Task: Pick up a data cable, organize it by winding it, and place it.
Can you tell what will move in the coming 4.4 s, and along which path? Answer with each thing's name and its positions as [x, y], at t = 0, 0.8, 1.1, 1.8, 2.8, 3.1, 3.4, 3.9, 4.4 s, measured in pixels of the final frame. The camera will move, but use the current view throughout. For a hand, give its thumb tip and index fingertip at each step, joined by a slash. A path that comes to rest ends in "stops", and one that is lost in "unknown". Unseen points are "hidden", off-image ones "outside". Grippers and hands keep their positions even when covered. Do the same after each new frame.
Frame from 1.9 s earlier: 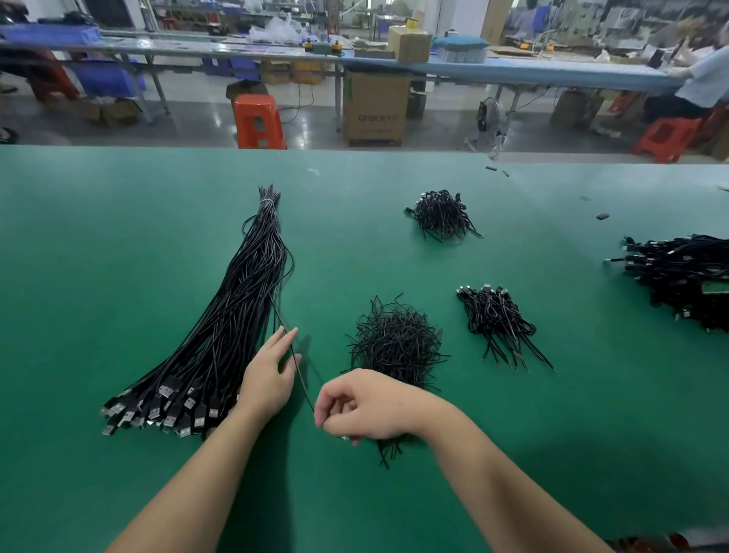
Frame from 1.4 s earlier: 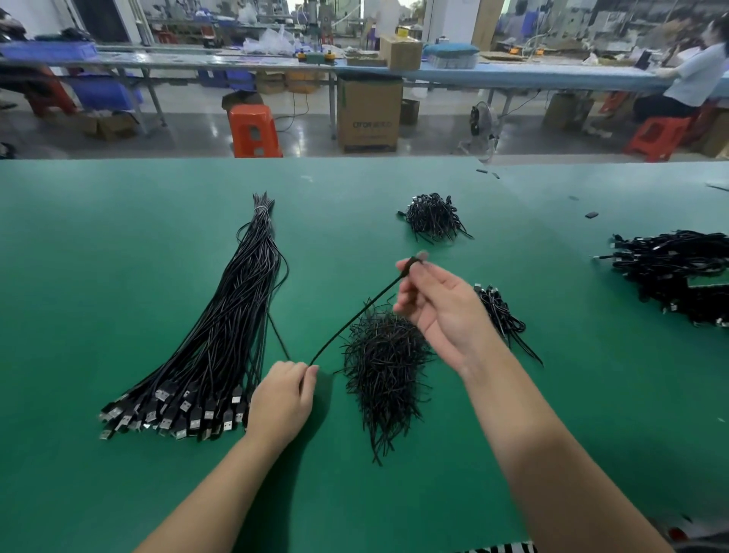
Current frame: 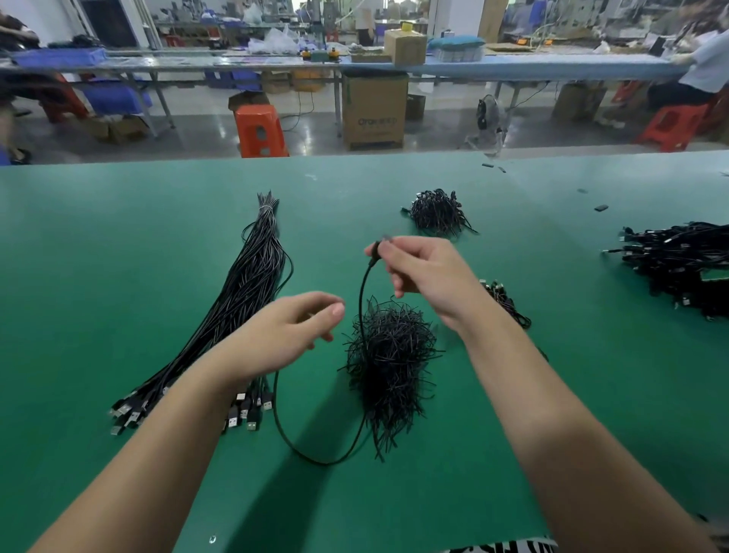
black USB data cable: [319, 463] [320, 474] [345, 437] [338, 393] [322, 330] [311, 320] [266, 314] [297, 308] [292, 312]
left hand: [347, 310]/[351, 304] [343, 281]/[364, 310] [275, 233]/[317, 246] [318, 341]/[321, 379] [303, 356]/[301, 386] [288, 284]/[306, 279] [222, 246]/[255, 244] [299, 308]/[299, 339] [283, 273]/[318, 277]
right hand: [378, 248]/[367, 254] [341, 258]/[332, 254] [322, 298]/[302, 319] [337, 298]/[344, 323] [328, 318]/[333, 340] [315, 321]/[321, 345] [305, 328]/[313, 350] [318, 303]/[325, 324] [308, 310]/[319, 340]

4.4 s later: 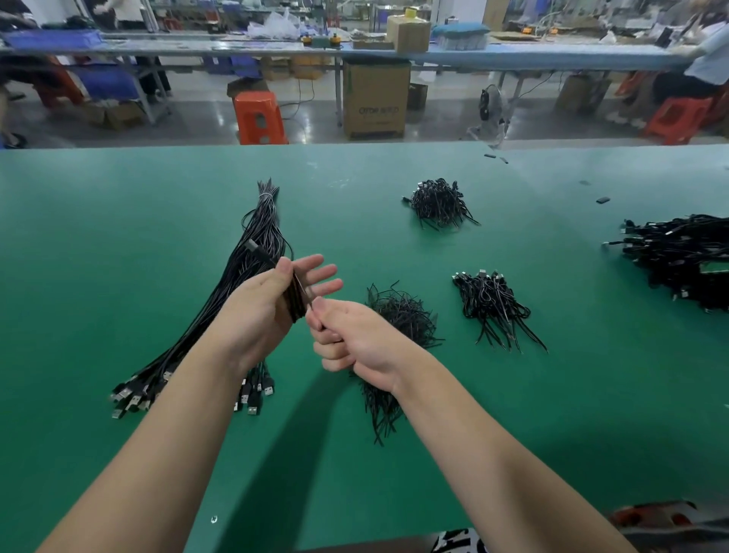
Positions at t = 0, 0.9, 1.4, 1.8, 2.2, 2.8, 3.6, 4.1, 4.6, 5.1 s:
black USB data cable: [295, 296] [306, 307] [315, 323] [329, 331] [344, 331] [350, 294] [331, 302] [410, 259] [414, 280] [404, 286]
left hand: [286, 257]/[321, 262] [312, 279]/[335, 294] [330, 292]/[356, 311] [341, 294]/[351, 331] [335, 297]/[348, 330] [341, 280]/[332, 299] [339, 285]/[333, 298] [361, 307]/[360, 303] [379, 329]/[377, 329] [344, 320]/[345, 326]
right hand: [311, 295]/[322, 324] [295, 364]/[304, 346] [312, 353]/[321, 328] [315, 350]/[334, 337] [328, 342]/[329, 320] [344, 306]/[352, 316] [333, 313]/[325, 322] [409, 266]/[406, 294] [416, 286]/[414, 313] [409, 295]/[404, 318]

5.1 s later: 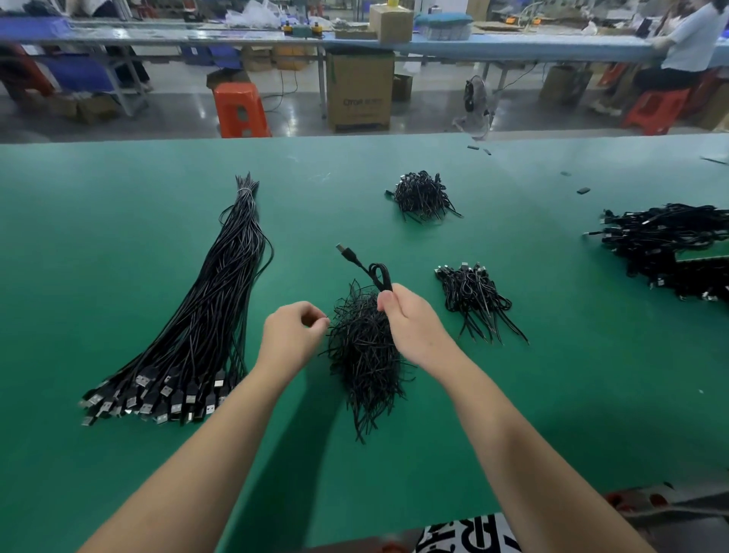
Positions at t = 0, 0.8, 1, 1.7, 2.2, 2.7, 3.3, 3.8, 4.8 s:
black USB data cable: [382, 282] [335, 305] [336, 303] [336, 303] [344, 320] [334, 315] hidden hidden [320, 314]
black twist tie: [326, 323] [323, 319] [333, 317] hidden hidden hidden hidden hidden [313, 314]
left hand: [322, 317]/[324, 323] [323, 311]/[323, 327] [332, 319]/[329, 334] [329, 321]/[321, 328] [327, 301]/[331, 307] [329, 304]/[332, 313] [334, 313]/[336, 314] [329, 327]/[332, 332] [308, 314]/[307, 320]
right hand: [386, 290]/[382, 314] [339, 314]/[332, 316] [340, 311]/[331, 296] [345, 303]/[356, 330] [337, 316]/[344, 334] [330, 322]/[345, 341] [338, 321]/[345, 327] [341, 334]/[345, 338] [343, 300]/[340, 290]

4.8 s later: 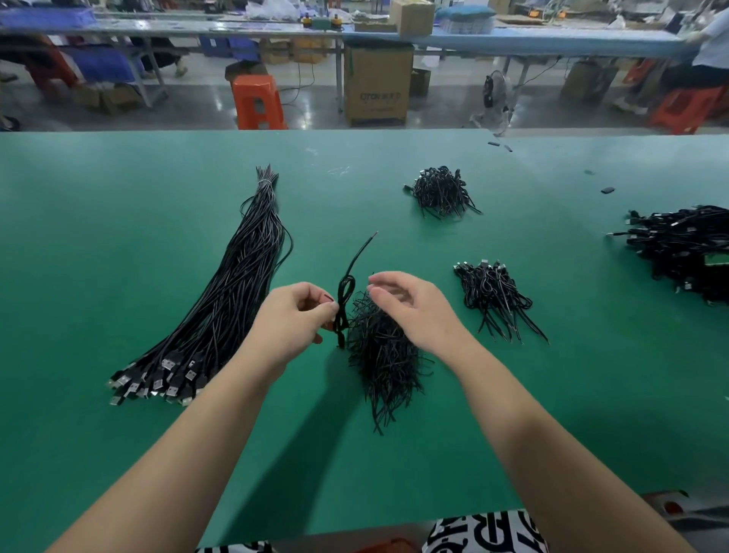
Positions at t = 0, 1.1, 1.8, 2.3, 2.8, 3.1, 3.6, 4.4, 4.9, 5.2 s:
black USB data cable: [344, 306] [357, 300] [355, 302] [365, 323] [345, 305] [356, 326] [347, 311] [355, 321] [412, 287] [448, 278]
black twist tie: [337, 306] [350, 303] [338, 297] [339, 302] [340, 307] [341, 308] [342, 309] [354, 320] hidden hidden
left hand: [332, 305]/[332, 311] [344, 305]/[344, 309] [334, 299]/[334, 304] [337, 311]/[341, 317] [331, 307]/[331, 312] [319, 308]/[333, 316] [332, 309]/[331, 310] [352, 322]/[320, 295] [301, 331]/[288, 312] [293, 344]/[281, 332]
right hand: [368, 292]/[364, 283] [356, 305]/[352, 301] [343, 313]/[337, 296] [349, 297]/[347, 302] [344, 297]/[340, 313] [347, 303]/[342, 321] [360, 297]/[346, 297] [355, 322]/[354, 313] [407, 288]/[418, 285] [447, 282]/[452, 271]

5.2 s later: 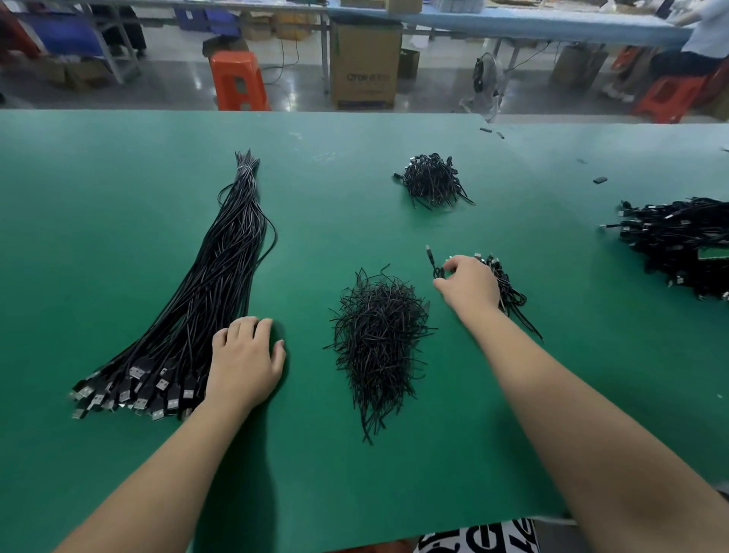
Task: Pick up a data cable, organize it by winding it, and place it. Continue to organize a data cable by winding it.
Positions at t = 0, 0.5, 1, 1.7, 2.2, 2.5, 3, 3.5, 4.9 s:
black USB data cable: hidden hidden hidden [253, 292] [255, 299] [258, 298] [257, 297] [264, 302] [266, 416]
left hand: [276, 347]/[264, 333] [275, 348]/[264, 336] [274, 347]/[263, 334] [236, 329]/[250, 308] [231, 327]/[244, 306] [234, 328]/[247, 308] [236, 329]/[248, 309] [243, 329]/[252, 311] [287, 318]/[285, 338]
right hand: [440, 279]/[446, 266] [450, 291]/[449, 289] [454, 294]/[448, 285] [261, 382]/[255, 359] [260, 375]/[256, 361] [260, 372]/[268, 353] [254, 384]/[258, 365] [282, 390]/[261, 392] [358, 232]/[345, 252]

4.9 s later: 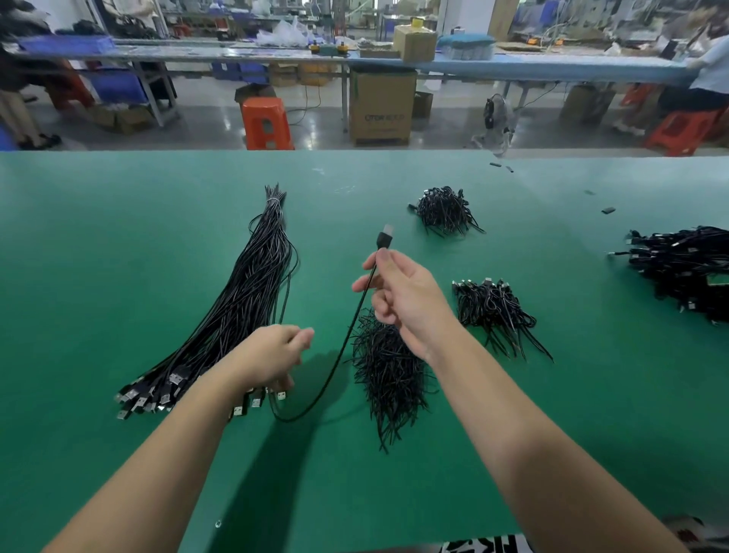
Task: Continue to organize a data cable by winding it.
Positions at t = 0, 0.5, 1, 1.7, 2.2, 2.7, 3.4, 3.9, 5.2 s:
black USB data cable: [290, 418] [305, 434] [305, 421] [347, 410] [346, 394] [322, 307] [337, 336] [320, 313] [325, 301]
left hand: [311, 331]/[309, 350] [342, 281]/[364, 297] [314, 278]/[354, 282] [334, 338]/[336, 377] [335, 323]/[328, 347] [295, 256]/[326, 261] [326, 342]/[315, 375] [300, 274]/[321, 281] [323, 277]/[344, 271]
right hand: [376, 254]/[365, 270] [328, 300]/[319, 322] [325, 312]/[323, 340] [330, 318]/[337, 336] [338, 302]/[341, 327] [327, 312]/[332, 336] [345, 325]/[347, 342] [326, 324]/[327, 347] [341, 323]/[341, 347]

